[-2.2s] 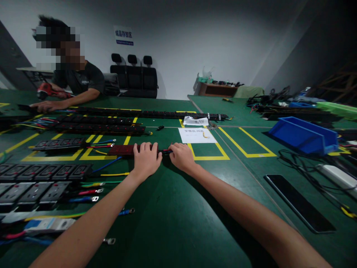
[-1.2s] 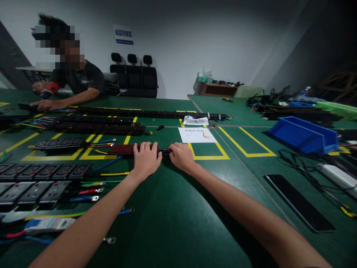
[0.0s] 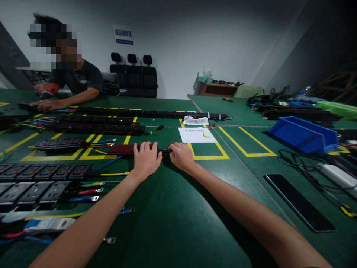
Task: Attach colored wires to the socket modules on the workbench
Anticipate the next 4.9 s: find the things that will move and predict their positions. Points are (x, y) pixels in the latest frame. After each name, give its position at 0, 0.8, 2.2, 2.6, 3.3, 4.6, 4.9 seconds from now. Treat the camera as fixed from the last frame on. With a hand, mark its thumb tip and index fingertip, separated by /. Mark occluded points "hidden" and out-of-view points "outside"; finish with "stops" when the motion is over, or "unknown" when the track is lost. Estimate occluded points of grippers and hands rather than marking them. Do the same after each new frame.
right hand: (172, 151)/(170, 151) (173, 150)/(170, 149) (172, 147)/(179, 153) stops

